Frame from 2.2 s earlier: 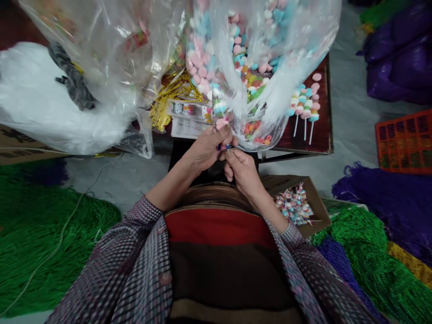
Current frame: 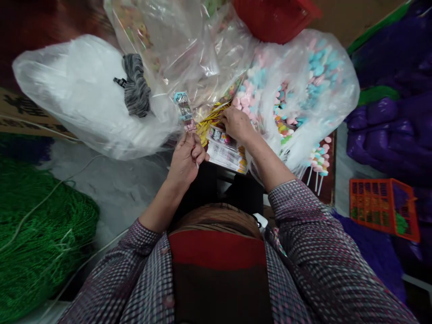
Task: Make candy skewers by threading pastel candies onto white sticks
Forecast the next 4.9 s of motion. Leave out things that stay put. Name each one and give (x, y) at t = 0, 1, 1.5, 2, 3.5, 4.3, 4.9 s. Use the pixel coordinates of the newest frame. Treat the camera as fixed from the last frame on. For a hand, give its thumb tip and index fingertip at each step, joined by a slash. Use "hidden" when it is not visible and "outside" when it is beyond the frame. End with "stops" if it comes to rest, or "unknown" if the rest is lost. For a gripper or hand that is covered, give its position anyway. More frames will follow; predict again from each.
wrapped pastel candy skewer: (184, 110) (220, 119) (237, 128) (251, 135) (278, 152) (275, 148) (265, 140)
gold twist tie: hidden (222, 137) (235, 152) (243, 157) (256, 170) (256, 169) (254, 158)
left hand: (191, 127)/(197, 140) (219, 135)/(218, 144) (232, 138)/(228, 151) unknown
right hand: (222, 117)/(220, 120) (220, 136)/(221, 140) (235, 154)/(231, 150) (246, 159)/(240, 161) (263, 178)/(248, 170) (261, 169)/(248, 166) (257, 157)/(250, 161)

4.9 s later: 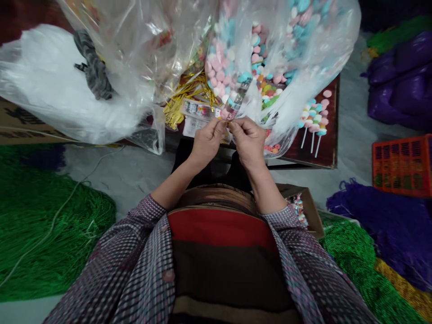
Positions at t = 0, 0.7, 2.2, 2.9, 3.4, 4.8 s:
wrapped pastel candy skewer: (234, 101) (237, 143) (269, 169) hidden hidden hidden
clear printed candy wrapper: (201, 110) (201, 110) (201, 110) (214, 112) (246, 126) (255, 132)
left hand: (226, 122)/(222, 133) (233, 127)/(245, 135) (253, 165)/(259, 157) (212, 102)/(202, 104) (233, 118)/(227, 120) (255, 130)/(241, 137)
right hand: (229, 120)/(226, 129) (233, 109)/(233, 118) (272, 175)/(276, 173) (297, 190)/(297, 186) (268, 142)/(260, 140) (277, 126)/(269, 151)

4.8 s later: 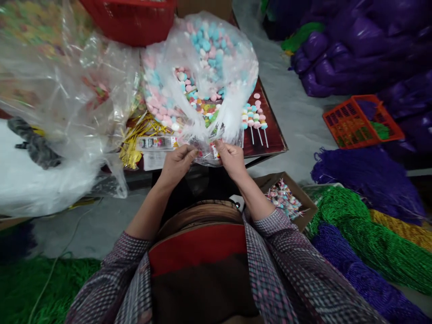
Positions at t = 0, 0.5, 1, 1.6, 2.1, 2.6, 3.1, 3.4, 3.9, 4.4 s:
clear printed candy wrapper: (205, 149) (185, 152) (190, 144) (198, 150) (205, 152) (203, 157) (199, 153) (194, 152) (198, 145) (192, 150)
pastel candy skewer on white stick: (262, 118) (261, 117) (271, 117) (265, 122) (220, 144) (217, 149) (215, 147) (219, 145) (213, 146) (214, 146)
left hand: (200, 149)/(195, 157) (185, 145)/(185, 148) (179, 145)/(178, 148) (191, 153)/(192, 148) (204, 143)/(208, 144) (205, 149)/(205, 146) (191, 139)/(195, 145) (185, 138)/(192, 143) (191, 139)/(193, 136) (183, 133)/(192, 141)
right hand: (215, 141)/(223, 160) (265, 136)/(265, 135) (276, 134)/(275, 135) (275, 136)/(273, 137) (242, 149)/(240, 149) (235, 155)/(232, 155) (234, 153)/(231, 154) (236, 153)/(234, 154) (231, 156)/(228, 156) (231, 156)/(228, 155)

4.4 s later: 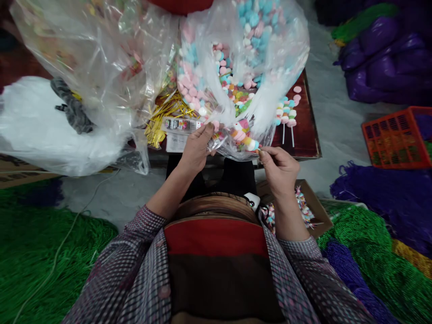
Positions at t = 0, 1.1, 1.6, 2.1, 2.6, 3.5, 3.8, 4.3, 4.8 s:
clear printed candy wrapper: (221, 138) (222, 142) (220, 138) (213, 142) (217, 139) (210, 135) stops
pastel candy skewer on white stick: (242, 137) (232, 141) (231, 140) (219, 138) (221, 138) (328, 92) (319, 95) (314, 95) (313, 94)
left hand: (215, 118)/(220, 128) (219, 128)/(219, 128) (214, 121)/(217, 131) (209, 118)/(213, 130) (210, 118)/(214, 130) (206, 123)/(208, 131) (207, 125)/(206, 132) stops
right hand: (260, 151)/(256, 150) (255, 154)/(250, 153) (254, 152)/(247, 152) (239, 157)/(231, 151) (241, 155)/(233, 149) (355, 95)/(349, 95) (346, 90)/(342, 93) (340, 89)/(333, 92) (337, 82)/(328, 89)

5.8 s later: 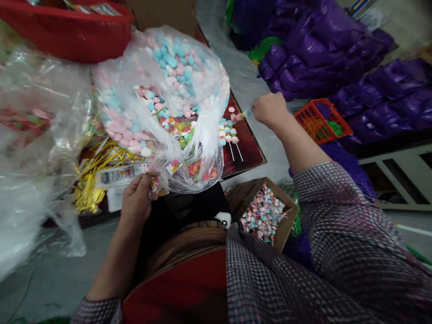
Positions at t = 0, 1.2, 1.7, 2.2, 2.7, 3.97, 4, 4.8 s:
clear printed candy wrapper: (161, 179) (184, 181) (176, 180) (175, 176) (172, 174) (178, 189) (178, 189) (173, 188)
pastel candy skewer on white stick: (241, 115) (188, 182) (181, 181) (182, 178) (176, 181) (193, 146) (196, 145) (195, 154)
left hand: (155, 172)/(157, 175) (165, 182)/(175, 170) (151, 181)/(159, 167) (152, 181)/(160, 167) (156, 185)/(156, 166) (167, 197)/(167, 182) (169, 199)/(169, 187) (160, 191)/(159, 201)
right hand: (250, 108)/(251, 111) (208, 187)/(202, 188) (203, 191)/(199, 188) (202, 190)/(199, 186) (193, 199)/(190, 191) (182, 180)/(191, 180) (181, 180)/(191, 180) (184, 177)/(189, 186)

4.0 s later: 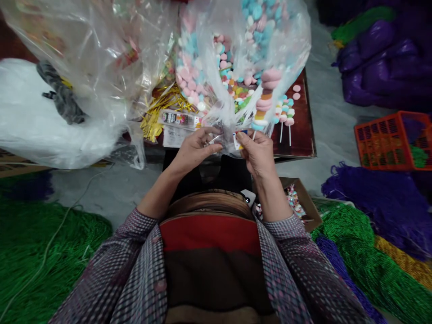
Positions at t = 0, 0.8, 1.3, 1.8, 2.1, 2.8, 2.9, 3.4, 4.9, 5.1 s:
clear printed candy wrapper: (228, 140) (222, 140) (225, 141) (223, 143) (218, 128) (219, 136) (220, 137) (228, 146) (216, 131) (218, 133)
pastel candy skewer on white stick: (266, 99) (256, 111) (264, 103) (234, 120) (256, 115) (250, 144) (251, 146) (255, 108) (259, 136) (250, 141)
left hand: (221, 144)/(218, 138) (214, 135)/(205, 148) (210, 137)/(206, 146) (213, 139)/(211, 144) (197, 130)/(197, 134) (197, 135)/(199, 139) (198, 136)/(201, 139) (206, 142)/(209, 142) (199, 129)/(198, 134) (199, 130)/(199, 135)
right hand: (238, 130)/(240, 139) (239, 130)/(234, 146) (238, 136)/(236, 139) (225, 144)/(228, 152) (257, 143)/(248, 150) (269, 158)/(267, 161) (269, 160)/(267, 163) (249, 142)/(245, 147) (269, 157)/(265, 162) (266, 160)/(265, 166)

